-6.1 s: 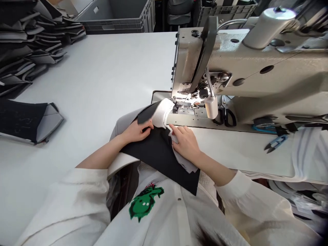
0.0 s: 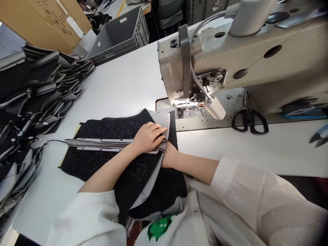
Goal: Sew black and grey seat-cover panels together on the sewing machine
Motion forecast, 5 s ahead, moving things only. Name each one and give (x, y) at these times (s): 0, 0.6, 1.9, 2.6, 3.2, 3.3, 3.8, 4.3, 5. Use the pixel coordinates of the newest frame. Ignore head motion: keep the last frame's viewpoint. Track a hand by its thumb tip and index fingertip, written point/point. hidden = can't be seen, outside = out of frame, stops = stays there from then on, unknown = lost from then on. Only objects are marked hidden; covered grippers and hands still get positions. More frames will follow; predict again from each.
black and grey seat-cover panel: (167, 183) (175, 197) (180, 198) (187, 196) (185, 199) (186, 199) (180, 193) (173, 173) (168, 164)
black quilted panel with orange stripe: (115, 145) (125, 145) (128, 150) (133, 148) (131, 151) (131, 151) (135, 139) (131, 128) (125, 129)
left hand: (163, 135)/(166, 133) (173, 122)/(174, 117) (179, 127)/(177, 115) (181, 124)/(180, 114) (176, 141)/(176, 131) (175, 141)/(177, 134) (174, 128)/(180, 125) (173, 118)/(179, 114) (179, 124)/(183, 114)
right hand: (150, 154)/(151, 159) (178, 178)/(171, 177) (183, 172)/(178, 169) (191, 170)/(183, 165) (190, 177)/(182, 170) (191, 177)/(182, 170) (188, 166)/(183, 164) (185, 149)/(181, 149) (187, 116)/(183, 116)

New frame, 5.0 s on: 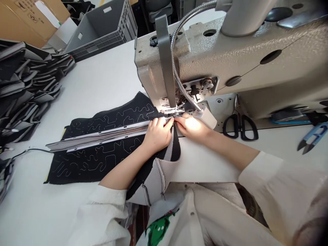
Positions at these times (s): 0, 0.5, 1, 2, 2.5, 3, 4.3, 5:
black and grey seat-cover panel: (159, 171) (158, 173) (157, 177) (157, 176) (161, 169) (160, 166) (162, 163) (164, 156)
black quilted panel with orange stripe: (108, 137) (109, 136) (112, 137) (124, 130) (118, 131) (115, 130) (117, 130) (120, 127)
left hand: (169, 130)/(172, 118) (168, 130)/(170, 121) (167, 129)/(168, 119) (162, 140)/(168, 124) (166, 134)/(169, 118) (167, 134)/(170, 117) (166, 142)/(168, 122) (162, 142)/(169, 125)

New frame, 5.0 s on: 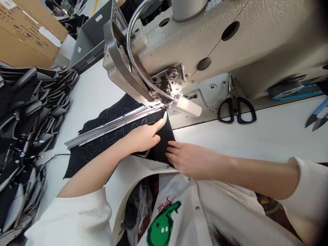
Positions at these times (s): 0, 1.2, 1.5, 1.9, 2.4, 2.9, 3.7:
black and grey seat-cover panel: (160, 149) (167, 124) (168, 125) (167, 121) (164, 122) (115, 81) (113, 74)
black quilted panel with orange stripe: (115, 126) (114, 120) (113, 118) (109, 123) (109, 123) (115, 128) (110, 148)
left hand: (156, 136)/(163, 119) (159, 121)/(164, 113) (153, 127)/(162, 116) (159, 121)/(164, 114) (146, 127)/(154, 123) (154, 122)/(164, 117) (156, 117)/(164, 111)
right hand: (176, 169)/(167, 162) (157, 156)/(156, 133) (160, 157)/(157, 134) (152, 152)/(153, 130) (157, 152)/(156, 138) (152, 147)/(151, 131) (155, 145)/(148, 145)

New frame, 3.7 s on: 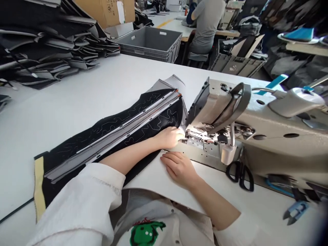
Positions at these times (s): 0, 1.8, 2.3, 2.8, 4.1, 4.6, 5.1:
black and grey seat-cover panel: (169, 85) (148, 107) (167, 129) (131, 61) (148, 119) (146, 134) (150, 139)
black quilted panel with orange stripe: (115, 135) (140, 137) (152, 149) (86, 87) (89, 148) (68, 124) (91, 128)
right hand: (167, 164)/(160, 159) (156, 162)/(156, 154) (164, 163)/(158, 160) (164, 163)/(157, 155) unknown

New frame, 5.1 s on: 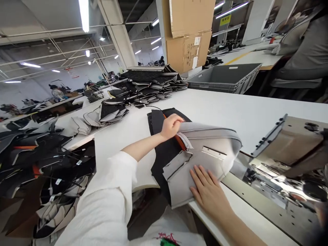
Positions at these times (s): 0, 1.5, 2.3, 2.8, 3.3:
black and grey seat-cover panel: (200, 161) (187, 169) (190, 176) (189, 180) (193, 174)
black quilted panel with orange stripe: (163, 137) (166, 128) (181, 132) (183, 133) (193, 130)
left hand: (184, 127)/(190, 129) (217, 173)/(219, 177) (226, 171)/(231, 173) (222, 189)/(229, 180) (229, 191)/(235, 183)

